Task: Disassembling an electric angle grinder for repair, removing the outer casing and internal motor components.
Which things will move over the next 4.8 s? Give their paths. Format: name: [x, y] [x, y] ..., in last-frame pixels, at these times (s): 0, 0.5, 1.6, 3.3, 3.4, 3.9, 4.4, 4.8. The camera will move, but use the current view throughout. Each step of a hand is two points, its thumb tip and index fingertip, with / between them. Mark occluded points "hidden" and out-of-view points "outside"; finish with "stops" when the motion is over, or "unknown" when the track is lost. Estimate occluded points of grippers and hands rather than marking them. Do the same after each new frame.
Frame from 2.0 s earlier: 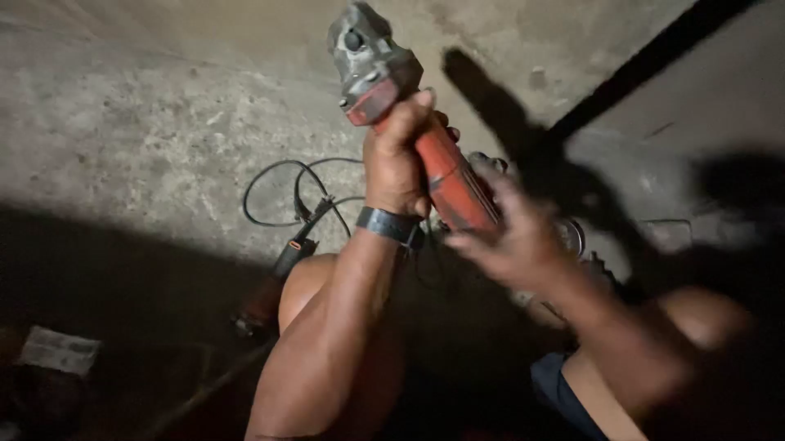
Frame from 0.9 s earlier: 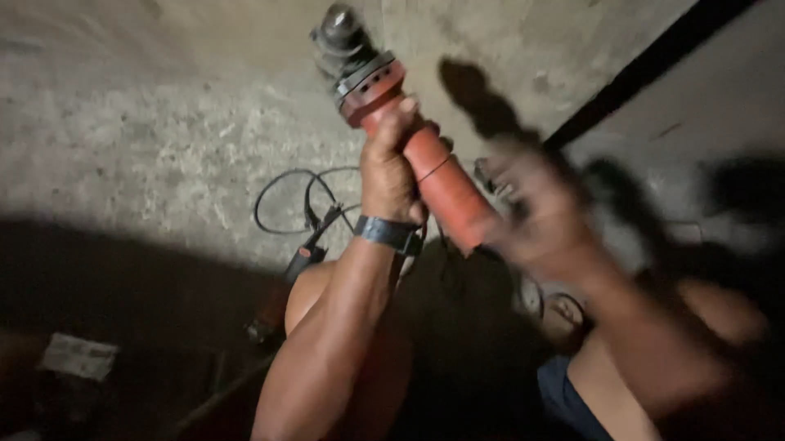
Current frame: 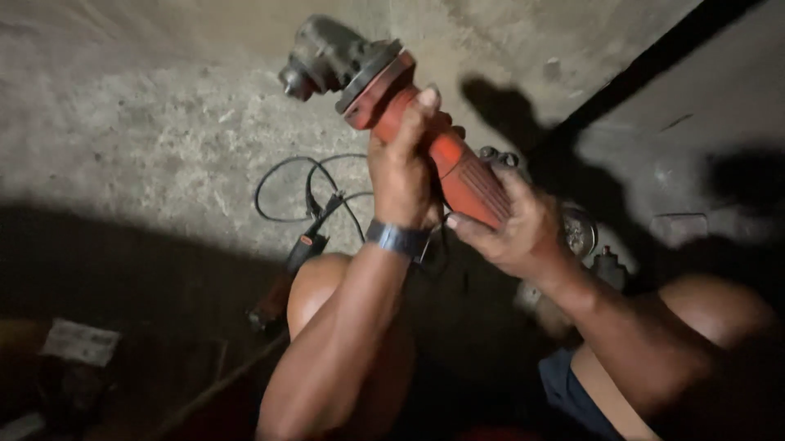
red angle grinder body: [411, 123] [424, 119] [425, 110] [462, 137] [456, 132] [413, 109] [354, 113] [366, 122]
red rear grinder casing: [476, 194] [467, 213] [470, 198] [469, 227] [481, 228] [503, 267] [515, 269] [562, 282]
left hand: [425, 98]/[414, 100] [440, 106]/[435, 103] [458, 102]/[434, 98] [490, 128]/[473, 118] [475, 113]/[465, 110] [425, 78]/[428, 85] [332, 80]/[343, 70] [349, 92]/[356, 94]
right hand: [444, 221]/[477, 172] [525, 223]/[519, 169] [441, 237]/[465, 191] [471, 217]/[454, 198] [469, 225]/[462, 201] [497, 280]/[484, 263] [528, 313]/[497, 256] [576, 323]/[545, 274]

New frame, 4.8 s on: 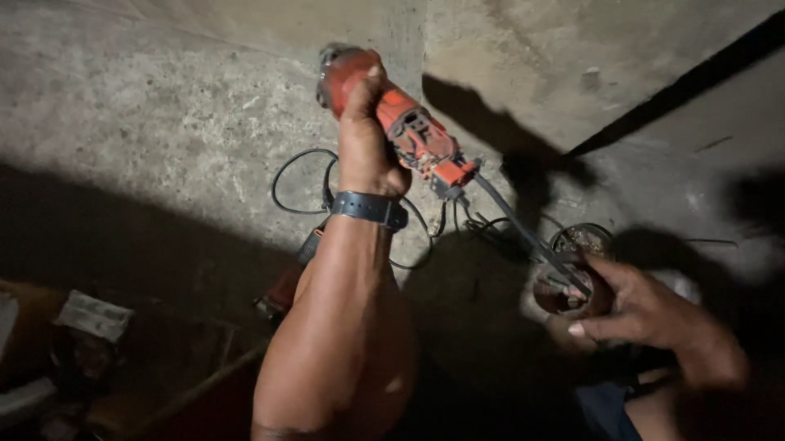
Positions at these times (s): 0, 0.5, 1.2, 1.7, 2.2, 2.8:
red angle grinder body: [386, 110] [412, 118] [444, 126] [480, 124] [479, 111] [479, 112]
red rear grinder casing: [573, 292] [527, 301] hidden hidden hidden hidden
left hand: [372, 78]/[378, 81] [410, 91]/[418, 102] [475, 111]/[466, 125] [468, 87]/[495, 91] [464, 84]/[496, 87] [468, 89]/[490, 87]
right hand: [584, 335]/[556, 282] [532, 339]/[512, 291] [547, 206]/[511, 167] [541, 194]/[501, 184] [537, 189]/[495, 165] [536, 198]/[496, 149]

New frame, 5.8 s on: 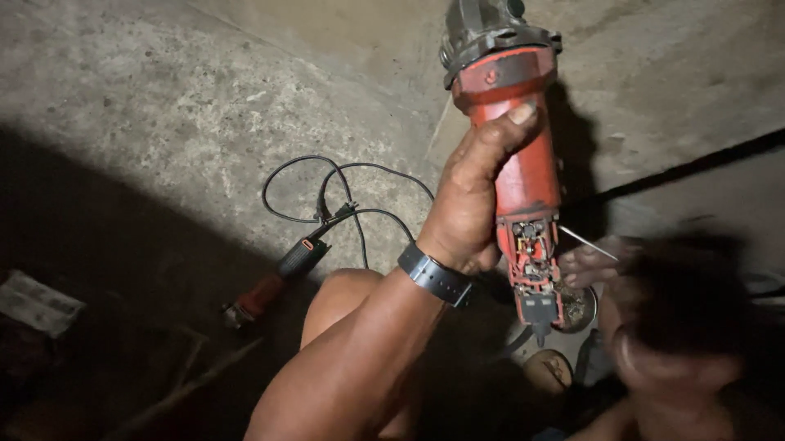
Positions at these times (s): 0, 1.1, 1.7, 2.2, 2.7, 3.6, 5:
red angle grinder body: [518, 149] [517, 155] [517, 160] [518, 158] [514, 154] [508, 152] [498, 153]
thin metal pick tool: [616, 258] [588, 287] [583, 294] [594, 276] [597, 265] [602, 269] [590, 264]
left hand: [515, 123]/[538, 121] [510, 127]/[537, 128] [509, 133]/[542, 127] [514, 129]/[532, 121] [514, 127]/[526, 115] [510, 126]/[516, 119] [494, 125]/[506, 114]
right hand: [670, 315]/[599, 281] [594, 296]/[590, 292] [591, 315]/[593, 301] [610, 306]/[598, 295] [617, 265]/[602, 265] [634, 266]/[624, 257] [596, 261]/[568, 252]

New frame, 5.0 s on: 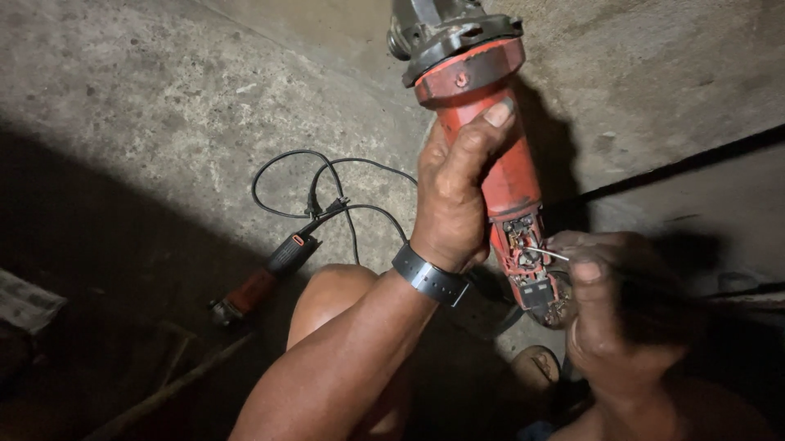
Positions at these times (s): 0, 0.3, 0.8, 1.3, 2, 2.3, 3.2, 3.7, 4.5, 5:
thin metal pick tool: [583, 263] [582, 264] [581, 270] [577, 305] [602, 319] [596, 296] [590, 286] [604, 314] [596, 279] [605, 305]
left hand: [489, 120]/[501, 110] [498, 131]/[507, 119] [494, 129]/[503, 118] [475, 130]/[517, 124] [474, 132]/[523, 122] [484, 128]/[521, 123] [486, 129]/[513, 127] [481, 131]/[507, 128] [480, 130]/[500, 126] [478, 130]/[508, 131]
right hand: [589, 260]/[561, 251] [587, 261]/[565, 258] [577, 265]/[568, 263] [556, 289]/[554, 286] [572, 293]/[559, 297] [589, 279]/[574, 286] [574, 277]/[566, 271] [571, 283]/[572, 284] [580, 271]/[576, 263] [582, 274]/[572, 277]

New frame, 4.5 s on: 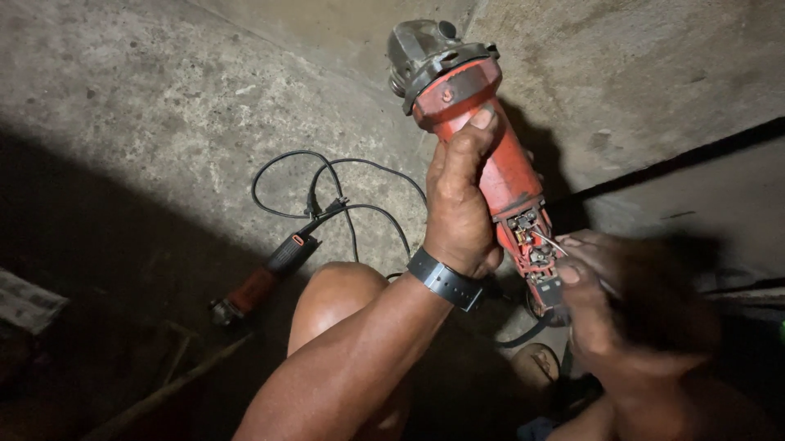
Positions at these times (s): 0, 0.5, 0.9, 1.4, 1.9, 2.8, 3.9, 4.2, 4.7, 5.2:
red angle grinder body: [491, 154] [493, 158] [494, 157] [495, 158] [495, 156] [497, 165] [499, 160] [498, 162] [502, 165] [508, 170]
thin metal pick tool: [591, 273] [600, 297] [587, 311] [594, 276] [593, 282] [588, 301] [593, 273] [595, 266] [598, 252] [602, 244]
left hand: [476, 127]/[495, 124] [474, 128]/[503, 128] [479, 133]/[496, 127] [481, 132]/[500, 125] [478, 133]/[507, 128] [476, 142]/[517, 135] [482, 135]/[511, 136] [483, 137]/[505, 134] [491, 143]/[511, 133] [500, 145]/[518, 135]
right hand: [576, 265]/[571, 257] [578, 268]/[567, 271] [545, 272]/[547, 274] [571, 265]/[568, 253] [568, 273]/[565, 265] [551, 288]/[554, 279] [566, 268]/[564, 254] [573, 263]/[566, 246] [594, 260]/[571, 249] [587, 251]/[578, 245]

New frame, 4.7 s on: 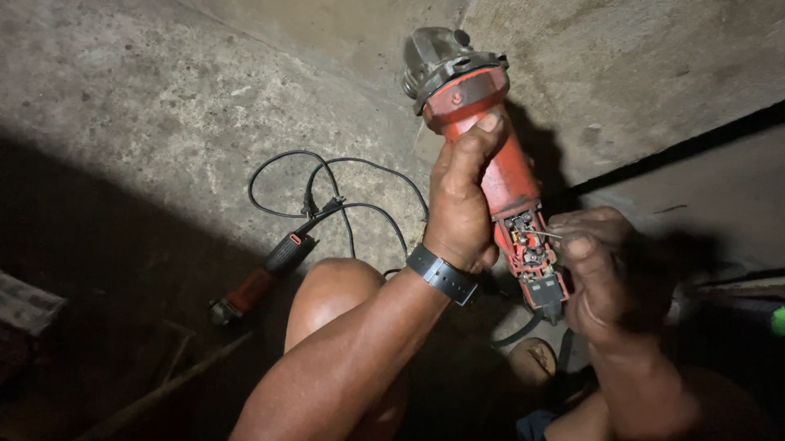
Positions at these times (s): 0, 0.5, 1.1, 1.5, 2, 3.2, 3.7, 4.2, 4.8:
thin metal pick tool: [591, 241] [594, 234] [585, 253] [576, 279] [576, 300] [585, 260] [593, 263] [588, 271] [584, 282]
left hand: [483, 135]/[502, 125] [492, 137]/[509, 127] [489, 133]/[508, 128] [491, 136]/[520, 134] [487, 136]/[517, 133] [487, 129]/[511, 125] [496, 133]/[512, 124] [498, 130]/[516, 121] [497, 132]/[509, 116]
right hand: [587, 250]/[565, 239] [580, 241]/[570, 234] [573, 255]/[557, 244] [551, 276]/[551, 262] [531, 274]/[539, 265] [569, 263]/[558, 244] [576, 266]/[566, 246] [580, 286]/[577, 260] [579, 296]/[573, 267]

